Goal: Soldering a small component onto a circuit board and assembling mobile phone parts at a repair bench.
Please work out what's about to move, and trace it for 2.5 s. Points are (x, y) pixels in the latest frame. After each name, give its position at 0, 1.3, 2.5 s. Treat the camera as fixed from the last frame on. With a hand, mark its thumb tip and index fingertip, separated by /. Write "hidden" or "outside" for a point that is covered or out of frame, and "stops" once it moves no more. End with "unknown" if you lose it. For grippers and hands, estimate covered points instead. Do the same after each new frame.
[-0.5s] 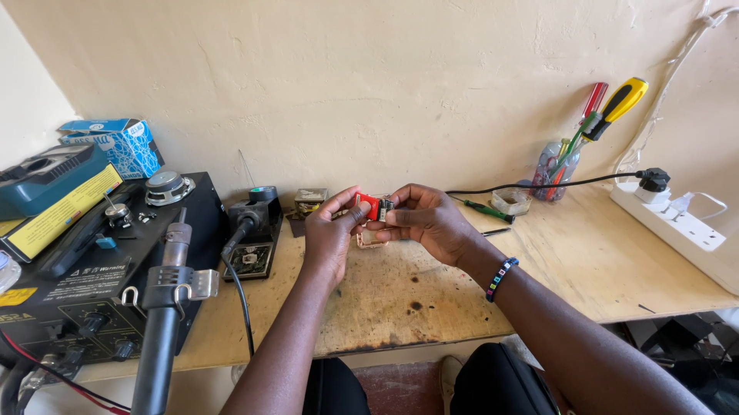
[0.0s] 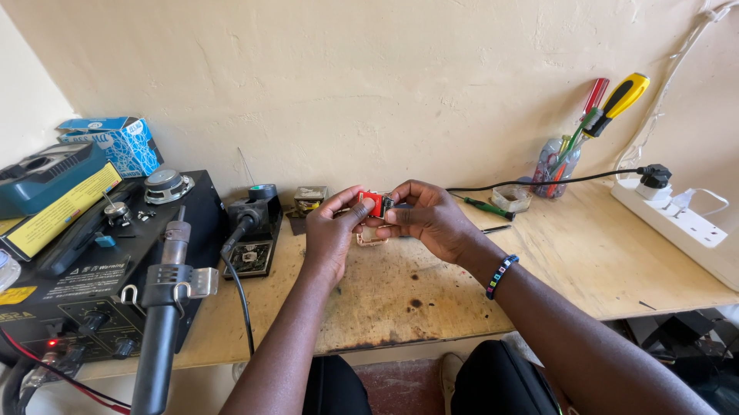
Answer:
left hand: (371, 202)/(359, 186) (367, 209)/(367, 194) (380, 216)/(376, 204)
right hand: (383, 214)/(388, 202) (384, 238)/(377, 197) (372, 240)/(368, 210)

